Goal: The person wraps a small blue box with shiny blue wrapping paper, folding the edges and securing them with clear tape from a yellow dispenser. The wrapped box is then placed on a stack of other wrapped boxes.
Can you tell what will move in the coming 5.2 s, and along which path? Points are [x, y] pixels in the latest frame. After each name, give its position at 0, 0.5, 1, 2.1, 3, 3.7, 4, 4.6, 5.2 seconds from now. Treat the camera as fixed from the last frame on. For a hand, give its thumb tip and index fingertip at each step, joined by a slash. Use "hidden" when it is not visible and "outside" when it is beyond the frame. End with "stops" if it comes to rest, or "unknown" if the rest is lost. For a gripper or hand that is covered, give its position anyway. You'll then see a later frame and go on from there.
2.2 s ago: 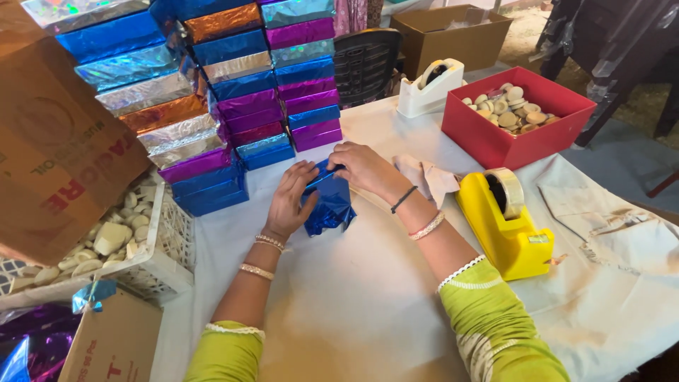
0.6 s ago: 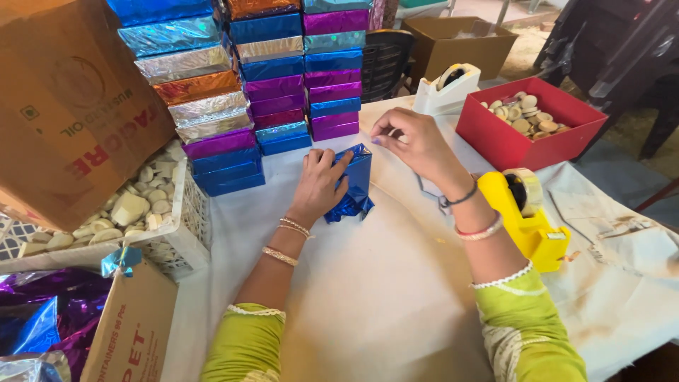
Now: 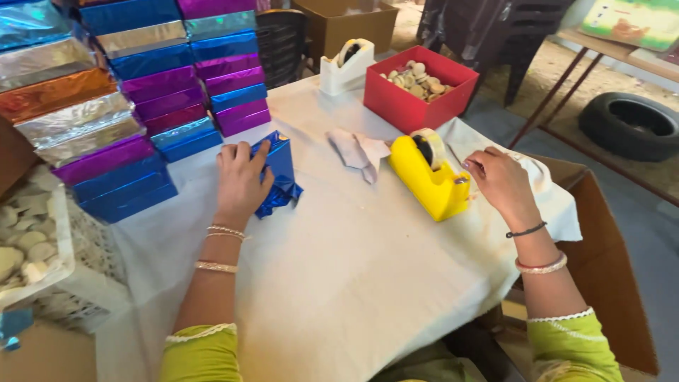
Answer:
piece of clear tape: hidden hidden [455, 164] [468, 187] [469, 194] [464, 203] [382, 161] [281, 131] [281, 131]
right hand: [465, 166]/[468, 166] [456, 172]/[461, 172] [466, 169]/[467, 173] [474, 191]/[480, 188] [471, 197]/[472, 196] [467, 209]/[469, 208] [379, 171]/[383, 167] [278, 134]/[282, 133] [282, 133]/[282, 132]

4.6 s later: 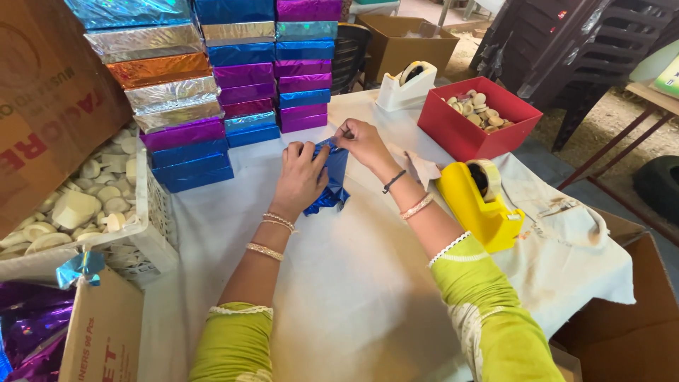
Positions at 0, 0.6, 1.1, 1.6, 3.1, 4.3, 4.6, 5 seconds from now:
small box in shiny blue wrapping paper: [332, 174] [334, 174] [332, 174] [334, 172] [327, 159] stops
yellow tape dispenser: [478, 206] [478, 206] [478, 206] [478, 206] [478, 206] [487, 194] [479, 149] [452, 136]
left hand: [325, 172]/[328, 147] [325, 172]/[328, 148] [325, 171]/[328, 148] [326, 171]/[329, 147] [316, 163]/[310, 144] stops
right hand: [334, 139]/[338, 138] [338, 138]/[338, 137] [331, 144]/[336, 138] [334, 142]/[346, 126] [387, 141]/[393, 136] [490, 219]/[528, 188] [483, 169]/[515, 141] [455, 152]/[485, 129]

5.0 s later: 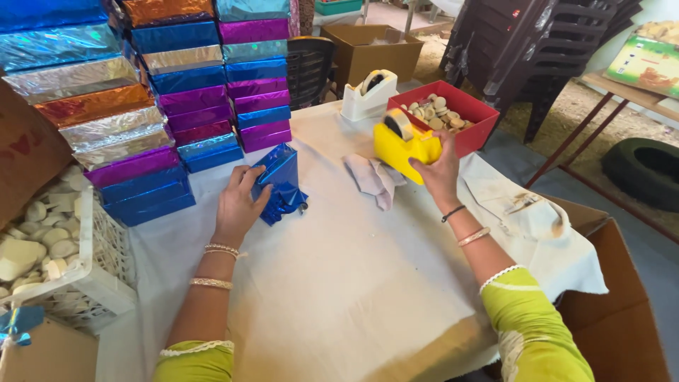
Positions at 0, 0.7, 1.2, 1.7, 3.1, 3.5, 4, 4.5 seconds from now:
yellow tape dispenser: [405, 145] [410, 165] stops
piece of clear tape: hidden hidden hidden [431, 152] [446, 167] [442, 171] [444, 172] [434, 189]
right hand: [411, 160]/[436, 135] [459, 141]/[452, 156] [438, 153]/[443, 154] [432, 153]/[436, 151] [447, 166]/[455, 164] [446, 171]/[448, 171] [446, 173]/[445, 175] [440, 182]/[443, 186]

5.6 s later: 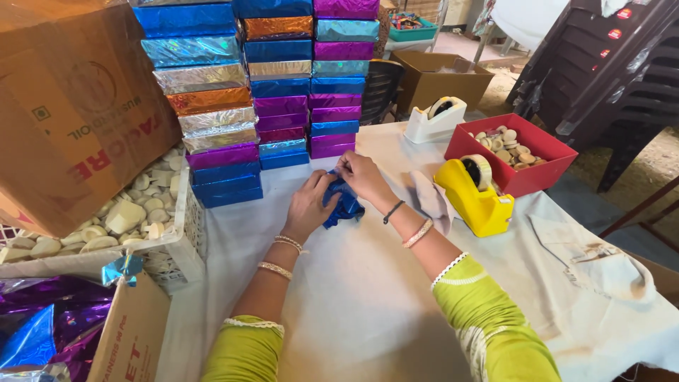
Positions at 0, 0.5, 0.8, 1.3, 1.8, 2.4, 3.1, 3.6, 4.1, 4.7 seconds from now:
small box in shiny blue wrapping paper: [341, 197] [342, 198] [342, 196] [340, 190] [339, 196] [341, 192] [336, 186] [314, 161] [334, 164] [336, 200]
left hand: [338, 195]/[334, 177] [340, 195]/[335, 179] [340, 196]/[337, 180] [332, 189]/[327, 176] [334, 192]/[329, 177] [336, 192]/[331, 177] [327, 188]/[326, 168] [291, 178]/[279, 177] [315, 187]/[294, 171] [325, 196]/[314, 167]
right hand: [338, 168]/[341, 166] [341, 169]/[344, 167] [341, 168]/[344, 169] [341, 169]/[344, 171] [332, 168]/[334, 165] [337, 172]/[349, 154] [353, 156]/[357, 150] [336, 203]/[327, 186] [349, 179]/[354, 153] [347, 190]/[338, 169]

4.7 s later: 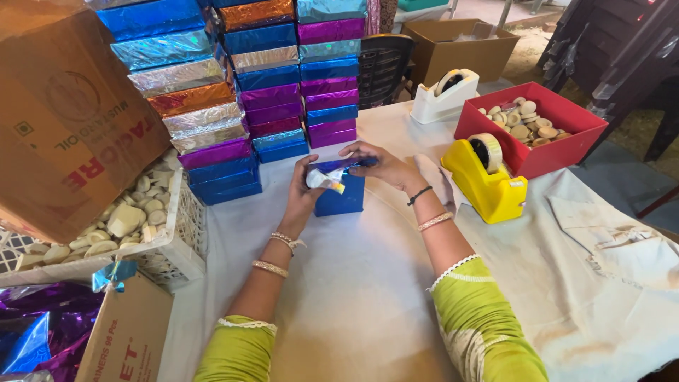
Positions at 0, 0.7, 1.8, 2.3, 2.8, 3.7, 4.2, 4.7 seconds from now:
left hand: [329, 184]/[317, 156] [332, 175]/[330, 154] [331, 168]/[323, 155] [301, 150]/[295, 149] [309, 149]/[302, 150] [332, 165]/[312, 141] stops
right hand: [349, 178]/[340, 157] [349, 169]/[349, 154] [336, 170]/[347, 117] [339, 170]/[351, 117] [336, 173]/[351, 118] [341, 163]/[354, 114] [352, 142]/[368, 109] [356, 145]/[356, 117]

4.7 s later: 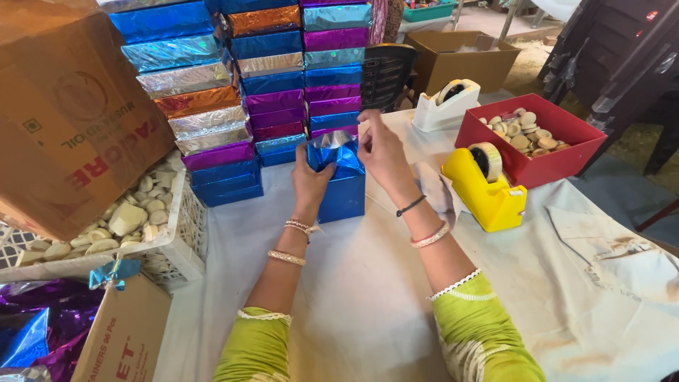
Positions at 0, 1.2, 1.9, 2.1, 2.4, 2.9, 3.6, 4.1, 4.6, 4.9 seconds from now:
left hand: [333, 164]/[310, 142] [329, 159]/[312, 142] [311, 159]/[292, 163] [322, 176]/[302, 175] [315, 167]/[305, 168] [322, 159]/[301, 155] [324, 167]/[320, 164] [320, 159]/[314, 139] [315, 163]/[295, 160] [316, 174]/[308, 171]
right hand: [360, 147]/[360, 119] [343, 171]/[339, 163] [343, 167]/[334, 168] [342, 168]/[330, 168] [341, 168]/[329, 168] [342, 169]/[328, 168] [343, 170]/[338, 156] [340, 169]/[330, 167] [340, 169]/[319, 169] [339, 169]/[319, 168]

